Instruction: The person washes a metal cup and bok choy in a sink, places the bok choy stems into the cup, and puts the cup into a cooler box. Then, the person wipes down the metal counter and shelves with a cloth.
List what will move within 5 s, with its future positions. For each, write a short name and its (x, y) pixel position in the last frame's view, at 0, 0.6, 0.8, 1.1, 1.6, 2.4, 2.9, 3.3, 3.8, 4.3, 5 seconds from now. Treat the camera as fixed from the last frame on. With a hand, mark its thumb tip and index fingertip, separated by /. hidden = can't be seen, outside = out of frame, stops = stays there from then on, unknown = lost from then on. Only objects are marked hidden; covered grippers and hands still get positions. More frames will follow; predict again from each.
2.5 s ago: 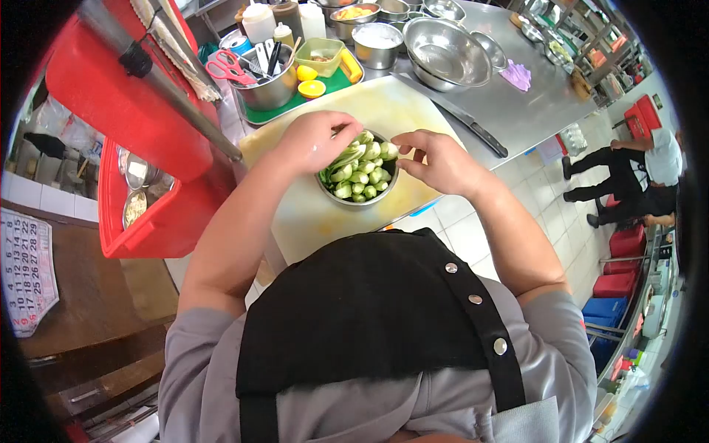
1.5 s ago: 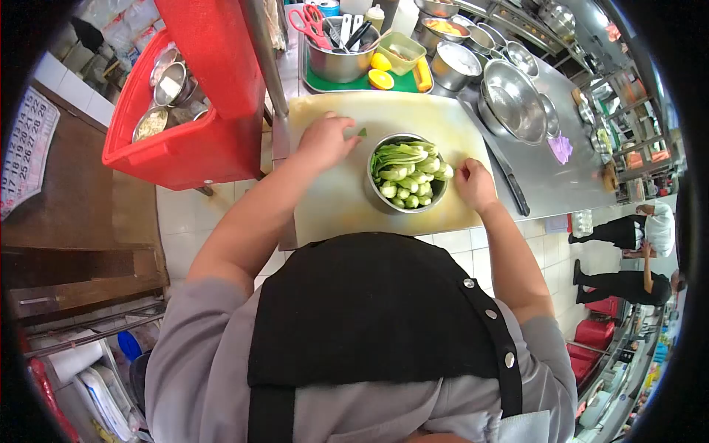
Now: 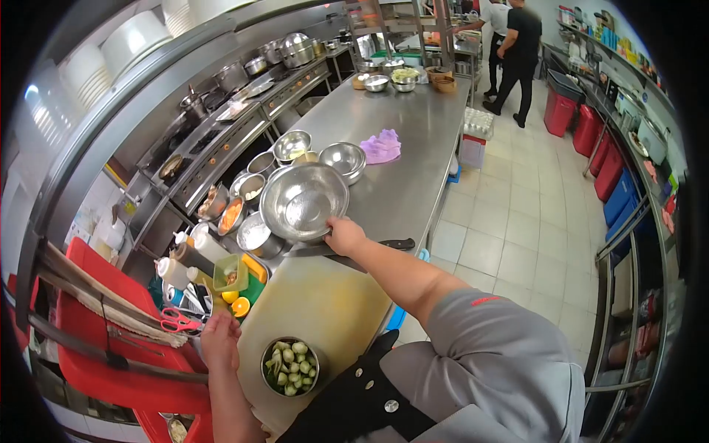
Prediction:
metal cup of bok choy: (290, 367) (290, 367) (290, 367) (290, 367) (290, 367) (255, 412) outside (141, 420) (182, 411) (190, 417) (190, 417)
large steel colander bowl: (304, 203) (327, 169) (340, 172) (320, 190) (309, 207) stops
red cooler box lid: (116, 327) (116, 327) (116, 327) (116, 327) (116, 327) (116, 327) (116, 327) (116, 327) (116, 327) (116, 327) (135, 349)
left hand: (225, 314)/(225, 313) (249, 219)/(252, 220) (262, 218)/(263, 215) (271, 282)/(271, 279) (275, 336)/(277, 335) (242, 410)/(249, 413) outside (141, 418)/(146, 413) (182, 404)/(183, 407) (172, 392)/(175, 391) (68, 371)/(59, 353)
right hand: (326, 237)/(329, 226) (354, 204)/(362, 197) (367, 214)/(375, 205) (345, 224)/(348, 210) (353, 298)/(353, 289) (393, 383)/(396, 378) (421, 418)/(423, 415) (394, 439)/(400, 435) outside outside outside

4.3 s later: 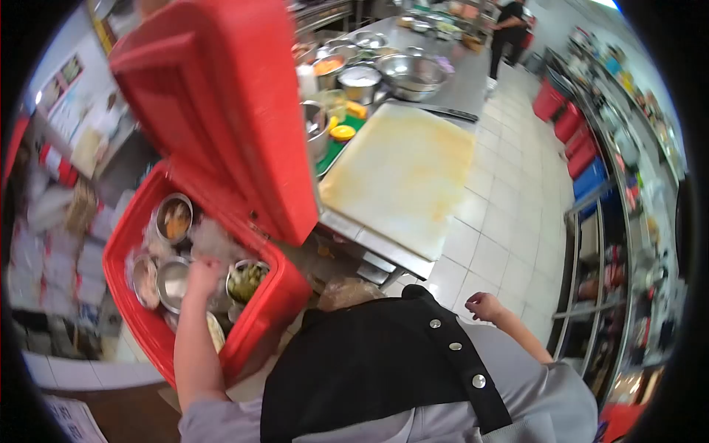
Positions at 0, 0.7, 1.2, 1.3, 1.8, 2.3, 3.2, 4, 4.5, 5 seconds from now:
red cooler box lid: (227, 111) (235, 129) (170, 184) (165, 226) (186, 287) stops
left hand: (210, 258)/(211, 260) outside (56, 277)/(60, 193) (296, 292)/(300, 259) (337, 302)/(335, 298) (395, 287)/(393, 282) (502, 271)/(494, 262) (522, 190)/(515, 188) (495, 185)/(488, 186) (478, 194)/(470, 200)
right hand: (467, 305)/(470, 306) (494, 335)/(495, 339) (489, 313)/(489, 314) (490, 308)/(490, 310) (478, 322)/(479, 323) (489, 339)/(487, 342) (517, 358)/(513, 362) (567, 270)/(565, 275) (569, 247)/(569, 252) (557, 174)/(556, 178)

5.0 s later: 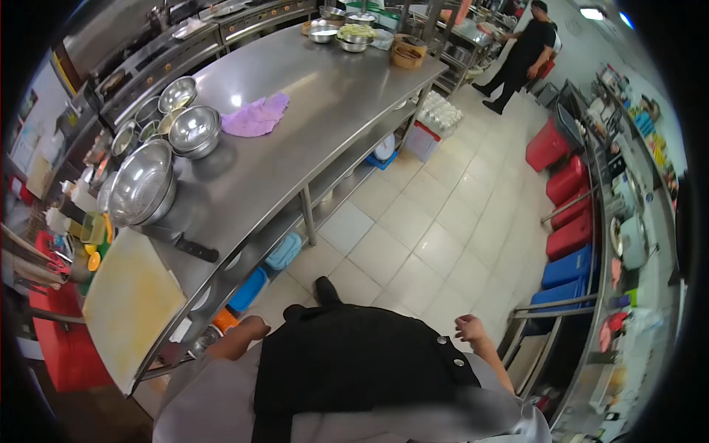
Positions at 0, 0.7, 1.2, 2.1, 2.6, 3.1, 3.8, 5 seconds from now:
purple cloth: (256, 116) (256, 116) (254, 107) (265, 111) (237, 169) (216, 172) (254, 172) hidden
left hand: (268, 328)/(259, 329) (256, 314)/(252, 320) (283, 330)/(284, 339) (340, 342)/(349, 351) (316, 350)/(322, 355) (359, 375)/(368, 374) (448, 344)/(455, 344) (475, 365)/(475, 358)
right hand: (456, 322)/(455, 323) (339, 181)/(337, 178) (252, 120)/(242, 112) (278, 126)/(259, 121) (250, 180)/(234, 181) (230, 183)/(213, 183) (261, 185)/(255, 178) (360, 405)/(349, 398)

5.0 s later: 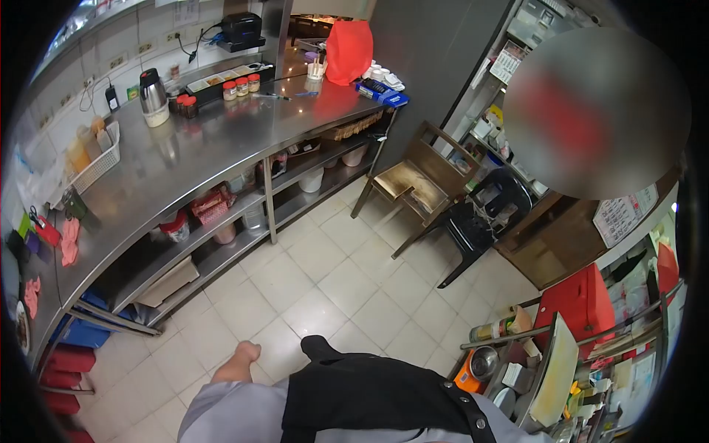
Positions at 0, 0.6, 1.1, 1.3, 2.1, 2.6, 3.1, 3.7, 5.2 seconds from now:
purple cloth: hidden (460, 353) (495, 367) (489, 376) (489, 365) (489, 357) (466, 352) (436, 345) (504, 387)
left hand: (258, 349)/(253, 353) (273, 324)/(264, 326) (382, 254)/(376, 250) (419, 249)/(421, 247) (455, 229)/(451, 228) (503, 271)/(500, 267) (569, 299)/(565, 298) (569, 333)/(571, 333) (568, 332)/(571, 332)
right hand: (436, 374)/(437, 377) (463, 346)/(461, 350) (498, 356)/(493, 360) (493, 367)/(488, 371) (491, 341)/(483, 349) (499, 353)/(490, 356) (410, 370)/(410, 362) (444, 354)/(438, 350) (513, 388)/(501, 392)

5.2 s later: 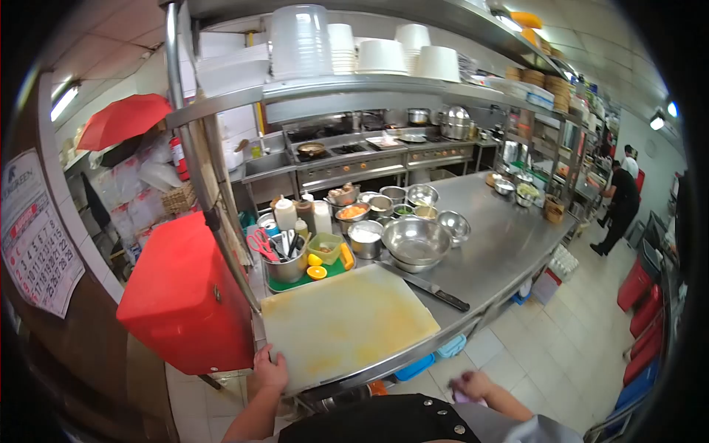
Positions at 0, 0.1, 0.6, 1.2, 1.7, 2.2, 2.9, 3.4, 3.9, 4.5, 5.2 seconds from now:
purple cloth: (463, 392) (452, 362) (413, 361) (420, 379) (492, 405) (553, 377) (511, 254) (483, 180) (497, 149) (476, 105) hidden
left hand: (279, 355)/(270, 347) (279, 355)/(270, 347) (278, 355)/(269, 347) (277, 354)/(269, 344) (373, 346)/(376, 332) (525, 375)/(521, 386) (497, 241)/(506, 239) (483, 174)/(476, 169) (500, 146)/(492, 138) (479, 96)/(475, 88) (507, 90)/(503, 85)
right hand: (453, 383)/(461, 386) (446, 354)/(450, 355) (419, 334)/(408, 337) (437, 360)/(424, 359) (503, 401)/(495, 400) (544, 394)/(540, 391) (552, 392)/(552, 394) (561, 377)/(561, 384) (588, 339)/(587, 342) (591, 311)/(591, 314) (570, 220)/(569, 221)

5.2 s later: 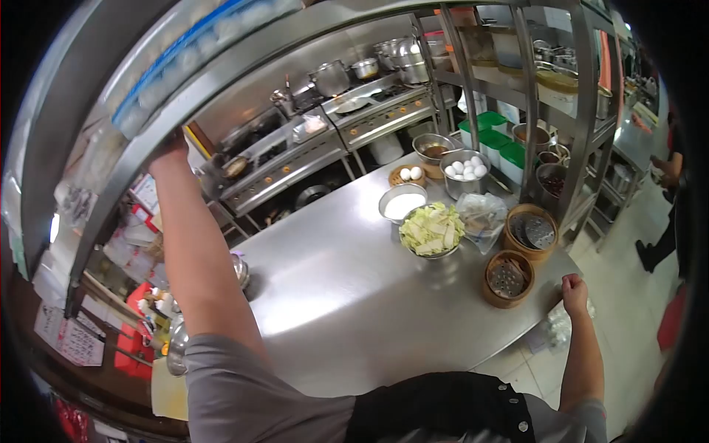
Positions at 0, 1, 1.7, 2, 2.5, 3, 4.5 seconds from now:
purple cloth: hidden (282, 57) (289, 52) (364, 26) (164, 183) (127, 166) (533, 16)
left hand: (135, 132)/(144, 112) (272, 40)/(278, 34) (262, 40)/(273, 29) (328, 8)/outside (146, 176)/(155, 158) (151, 154)/(136, 152) (519, 13)/(519, 7)
right hand: (565, 281)/(564, 283) (557, 269)/(558, 268) (558, 269)/(560, 268) stops

